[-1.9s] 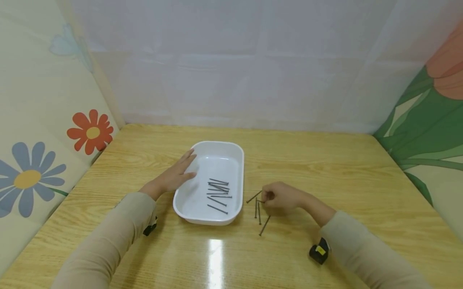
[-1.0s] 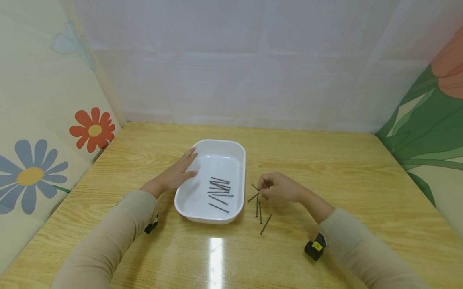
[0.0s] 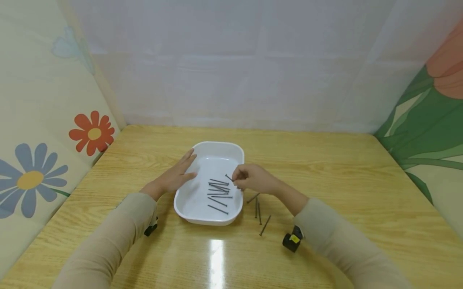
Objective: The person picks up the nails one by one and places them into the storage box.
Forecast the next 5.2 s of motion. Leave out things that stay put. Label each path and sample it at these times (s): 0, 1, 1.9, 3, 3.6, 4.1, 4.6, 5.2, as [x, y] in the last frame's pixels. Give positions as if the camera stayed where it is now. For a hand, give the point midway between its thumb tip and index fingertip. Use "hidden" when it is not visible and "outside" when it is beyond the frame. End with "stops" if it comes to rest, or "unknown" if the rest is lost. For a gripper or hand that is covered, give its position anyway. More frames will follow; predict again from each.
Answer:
dark metal nail: [230, 179] [211, 185] [213, 195] [217, 196] stops
right hand: [237, 184] [218, 190] [221, 201] [214, 193] [224, 187] [241, 184] [251, 191] [259, 192]

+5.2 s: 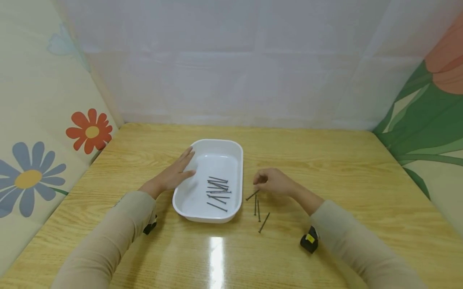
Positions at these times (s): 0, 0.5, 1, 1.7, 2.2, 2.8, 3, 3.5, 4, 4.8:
dark metal nail: [252, 195] [252, 195] [252, 195] [251, 193] [251, 188] [250, 184] [251, 182] [244, 180] [230, 176] [216, 179]
right hand: [258, 187] [258, 191] [258, 194] [259, 195] [258, 193] [257, 188] [259, 186] [252, 185] [239, 181] [224, 185]

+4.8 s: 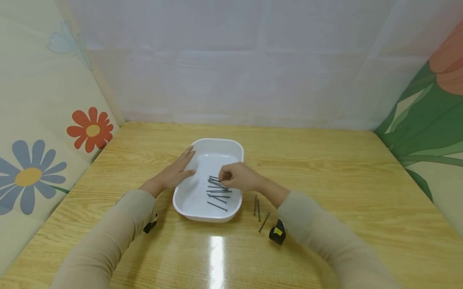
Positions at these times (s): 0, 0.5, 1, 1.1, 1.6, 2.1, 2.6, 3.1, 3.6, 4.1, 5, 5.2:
dark metal nail: [216, 178] [208, 183] [210, 188] [210, 188] [211, 187] [212, 186] [211, 185] hidden hidden hidden hidden hidden
right hand: [224, 185] [216, 187] [218, 191] [219, 192] [219, 191] [218, 189] [218, 189] [216, 187] [224, 185] [241, 189] [266, 220] [269, 223]

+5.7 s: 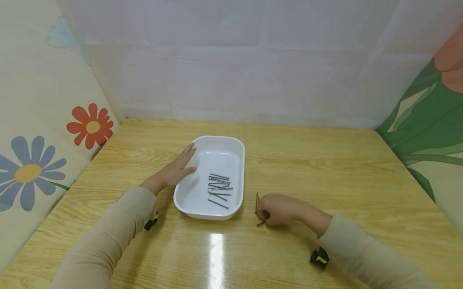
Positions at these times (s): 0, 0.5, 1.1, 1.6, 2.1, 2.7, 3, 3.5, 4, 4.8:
dark metal nail: [263, 222] [255, 202] [242, 184] [224, 174] [212, 175] [209, 177] [209, 181] stops
right hand: [272, 223] [262, 208] [249, 190] [230, 180] [218, 182] [215, 181] [216, 183] [215, 183] [217, 180] [228, 177]

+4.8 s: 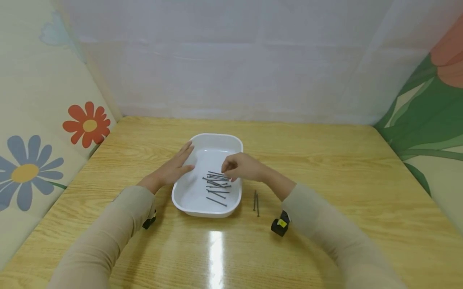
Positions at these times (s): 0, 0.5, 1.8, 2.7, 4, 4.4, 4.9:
dark metal nail: [255, 201] [255, 201] [255, 200] [250, 196] [227, 169] [217, 167] [212, 169]
right hand: [227, 175] [242, 180] [257, 201] [256, 200] [233, 176] [224, 172] [219, 173]

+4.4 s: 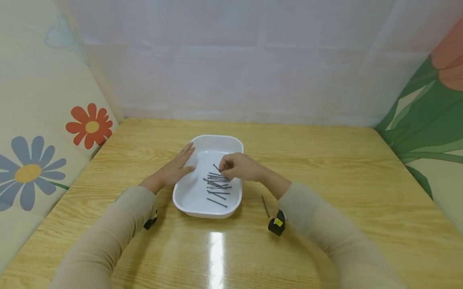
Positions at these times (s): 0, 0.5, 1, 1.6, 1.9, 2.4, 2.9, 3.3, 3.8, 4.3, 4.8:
dark metal nail: [218, 169] [213, 171] [212, 174] [213, 177] [217, 179] stops
right hand: [225, 174] [219, 175] [219, 178] [221, 180] [220, 179] [222, 177] [232, 176] [242, 180] [254, 191] [263, 200] [269, 204]

